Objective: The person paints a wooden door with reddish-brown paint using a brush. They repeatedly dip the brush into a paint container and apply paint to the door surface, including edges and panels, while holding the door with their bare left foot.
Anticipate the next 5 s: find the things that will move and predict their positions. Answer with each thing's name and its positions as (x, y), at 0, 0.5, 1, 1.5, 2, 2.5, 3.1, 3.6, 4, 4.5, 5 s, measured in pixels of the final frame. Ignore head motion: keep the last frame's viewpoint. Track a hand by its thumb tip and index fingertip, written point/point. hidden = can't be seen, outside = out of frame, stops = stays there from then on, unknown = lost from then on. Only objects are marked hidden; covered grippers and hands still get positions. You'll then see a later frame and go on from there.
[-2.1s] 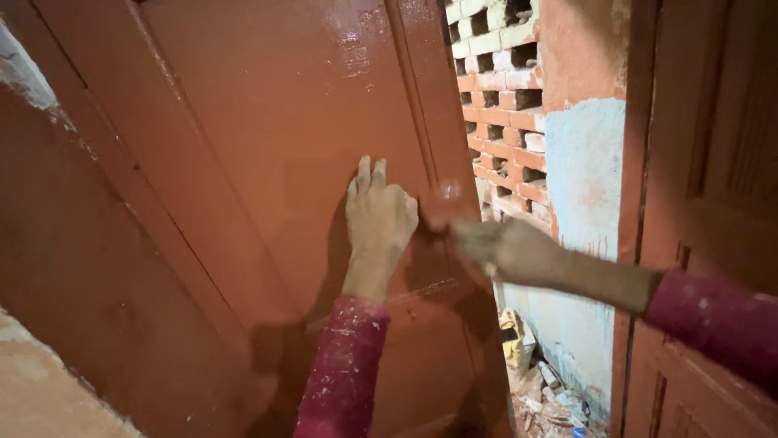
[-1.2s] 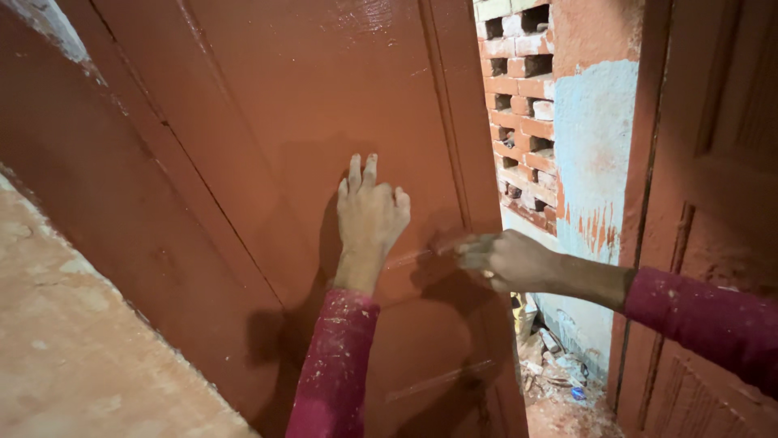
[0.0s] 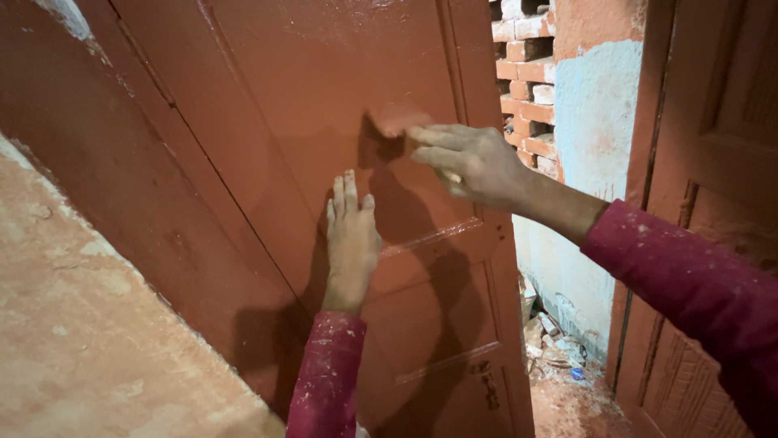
flat paintbrush: (411, 129) (407, 256) (391, 221) (374, 282) (482, 250) (476, 137) (432, 267) (380, 311) (372, 268) (413, 310) (443, 298)
reddish-brown wooden door with chain latch: (353, 195) (349, 196) (358, 206) (357, 208) (355, 202) (351, 205) (359, 219) (363, 220) (364, 223) (371, 229) (365, 226)
left hand: (365, 223)/(368, 199) (352, 222)/(343, 187) (346, 242)/(333, 201) (325, 252)/(321, 213) (355, 241)/(349, 211) (382, 227)/(380, 199) (347, 265)/(342, 239) (329, 270)/(323, 240) (335, 285)/(330, 250) (354, 295)/(349, 265) (381, 287)/(373, 254)
right hand: (438, 166)/(420, 157) (432, 262)/(411, 261) (419, 262)/(399, 249) (394, 318)/(379, 304) (509, 285)/(482, 263) (511, 180)/(494, 172) (464, 304)/(444, 292) (396, 362)/(387, 345) (396, 302)/(377, 288) (430, 346)/(407, 326) (464, 332)/(443, 315)

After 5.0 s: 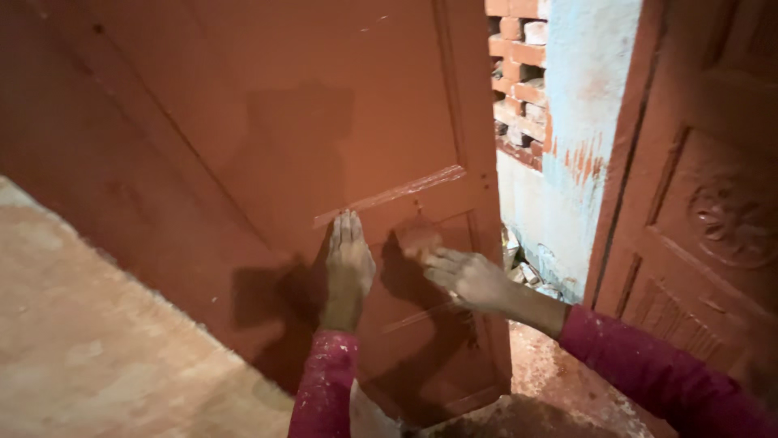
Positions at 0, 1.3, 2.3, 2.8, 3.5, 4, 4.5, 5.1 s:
flat paintbrush: (425, 249) (500, 83) (521, 59) (522, 135) (535, 171) (530, 183) (521, 252) (525, 250)
reddish-brown wooden door with chain latch: (343, 176) (347, 184) (354, 176) (357, 188) (385, 208) (381, 214) (368, 227) (418, 289)
left hand: (362, 241)/(352, 206) (426, 207)/(422, 173) (458, 170)/(444, 141) (469, 188)/(454, 157) (479, 214)/(463, 184) (487, 228)/(470, 203) (486, 266)/(467, 244) (476, 252)/(468, 232)
right hand: (446, 283)/(425, 267) (523, 114)/(518, 114) (545, 56)/(537, 61) (545, 147)/(534, 134) (552, 176)/(540, 168) (549, 187)/(539, 180) (543, 265)/(536, 257) (541, 261)/(537, 256)

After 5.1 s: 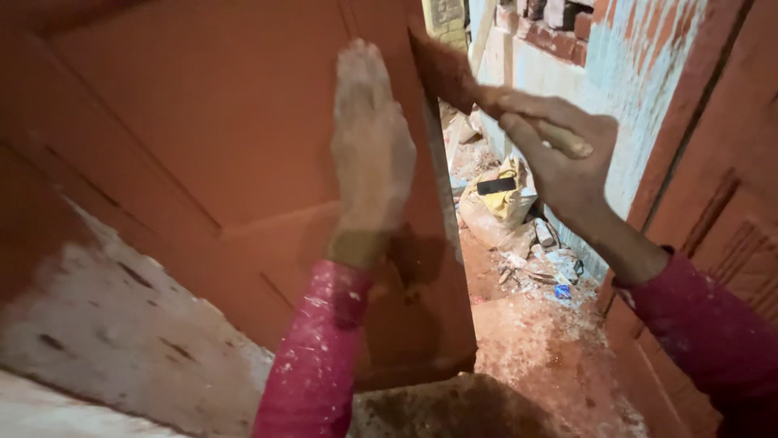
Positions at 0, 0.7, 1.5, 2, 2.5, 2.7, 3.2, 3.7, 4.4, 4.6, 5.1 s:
flat paintbrush: (477, 94) (481, 126) (472, 229) (483, 184) (490, 270) (490, 194) (489, 312) (498, 261) (484, 182) (476, 225) (454, 238)
reddish-brown wooden door with chain latch: (255, 152) (282, 188) (290, 195) (293, 202) (298, 200) (296, 204) (298, 203) (298, 201) (298, 201) (298, 200) (300, 210)
left hand: (392, 107)/(368, 49) (410, 167)/(395, 123) (423, 209)/(413, 171) (432, 242)/(421, 206) (436, 255)/(425, 217) (436, 257)/(424, 221) (436, 263)/(424, 227) (436, 267)/(425, 231) (429, 258)/(418, 224) (427, 260)/(415, 224) (418, 261)/(405, 227)
right hand: (509, 122)/(502, 109) (506, 134)/(498, 126) (498, 244)/(489, 231) (506, 201)/(497, 187) (494, 267)/(488, 267) (507, 208)/(499, 198) (493, 305)/(487, 298) (519, 261)/(513, 253) (518, 194)/(511, 181) (497, 237)/(489, 227) (459, 253)/(452, 247)

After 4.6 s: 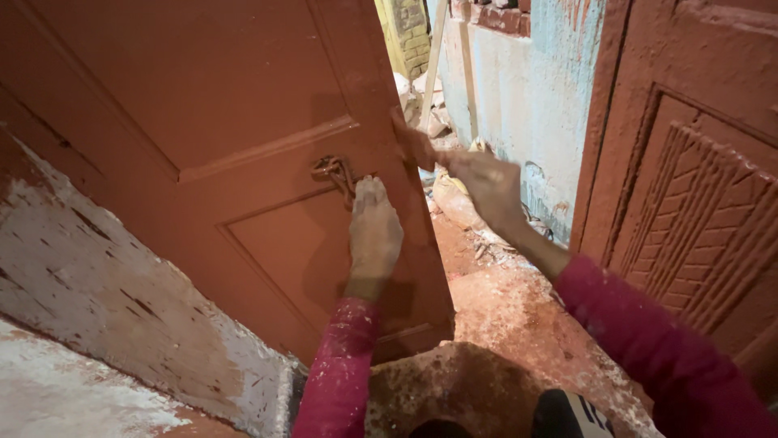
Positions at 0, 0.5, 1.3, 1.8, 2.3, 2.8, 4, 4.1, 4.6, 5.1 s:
flat paintbrush: (432, 155) (408, 156) (416, 203) (425, 243) (439, 364) outside (458, 332) (459, 333) (450, 319) (452, 287)
reddish-brown wooden door with chain latch: (258, 146) (259, 152) (261, 153) (275, 185) (307, 241) (311, 246) (308, 241) (308, 240) (307, 248) (308, 247)
left hand: (391, 203)/(376, 168) (381, 201)/(366, 168) (380, 212)/(365, 181) (403, 257)/(390, 230) (393, 342)/(387, 322) (413, 356)/(408, 343) (425, 324)/(409, 304) (424, 324)/(409, 303) (423, 325)/(415, 301) (429, 327)/(423, 303)
right hand: (451, 162)/(444, 156) (414, 170)/(407, 166) (422, 220)/(408, 217) (447, 281)/(432, 268) (461, 376)/(458, 374) outside (470, 349)/(448, 338) (468, 355)/(448, 342) (465, 347)/(446, 332) (465, 321)/(458, 312)

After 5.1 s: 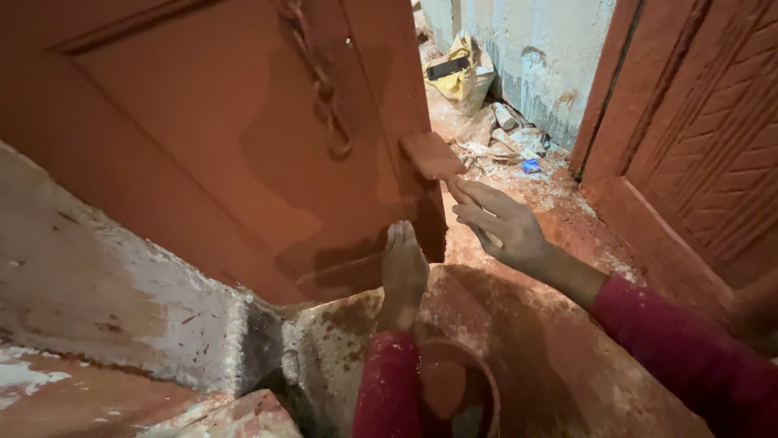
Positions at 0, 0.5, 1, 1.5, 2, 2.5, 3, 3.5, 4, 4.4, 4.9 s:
flat paintbrush: (447, 174) (462, 246) (468, 198) (447, 237) (462, 271) (439, 366) (449, 387) (455, 359) (444, 253) outside (362, 55)
reddish-brown wooden door with chain latch: (243, 134) (242, 130) (249, 137) (258, 145) (254, 143) (252, 143) (259, 140) (253, 131) (227, 82) outside outside
left hand: (416, 237)/(406, 208) (419, 241)/(411, 215) (424, 245)/(417, 217) (414, 273)/(414, 246) (400, 258)/(396, 234) (376, 274)/(375, 258) (388, 294)/(386, 282) (389, 280)/(385, 256) (381, 217)/(368, 198) (330, 144)/(318, 118) (310, 98)/(299, 68)
right hand: (465, 219)/(457, 206) (474, 267)/(447, 244) (486, 205)/(477, 203) (463, 258)/(442, 247) (469, 301)/(448, 288) (450, 374)/(451, 374) (463, 408)/(459, 401) (470, 381)/(460, 375) (471, 269)/(449, 258) (384, 19)/(376, 8) (375, 80)/(367, 64)

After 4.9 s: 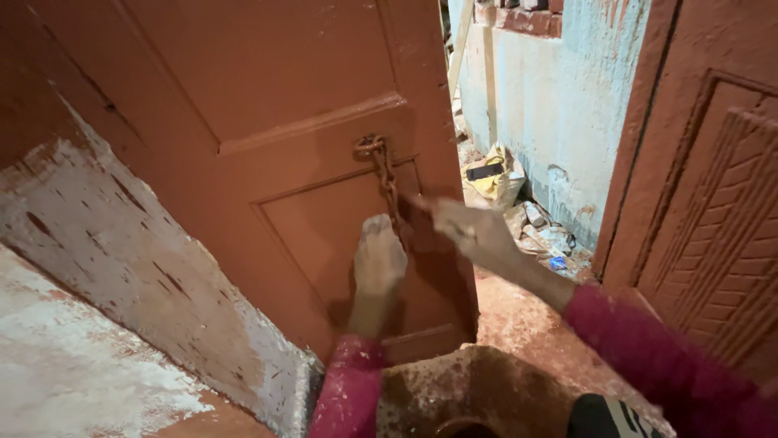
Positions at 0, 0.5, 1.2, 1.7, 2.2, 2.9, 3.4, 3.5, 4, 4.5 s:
flat paintbrush: (430, 208) (435, 193) (454, 182) (478, 57) (490, 181) (488, 192) (493, 160) (499, 147) (485, 160) (457, 151)
reddish-brown wooden door with chain latch: (298, 144) (299, 136) (302, 133) stops
left hand: (393, 229)/(387, 209) (391, 213)/(384, 191) (416, 191)/(411, 163) (429, 179)/(425, 150) (433, 177)/(427, 148) (432, 188)/(431, 167) (429, 179)/(428, 152) (429, 179)/(428, 152) (433, 178)/(432, 152) (416, 172)/(414, 140)
right hand: (438, 226)/(433, 211) (442, 216)/(437, 199) (474, 208)/(453, 207) (487, 101)/(483, 91) (498, 172)/(496, 176) (500, 192)/(492, 184) (506, 158)/(499, 151) (514, 150)/(506, 141) (501, 165)/(492, 158) (479, 185)/(461, 172)

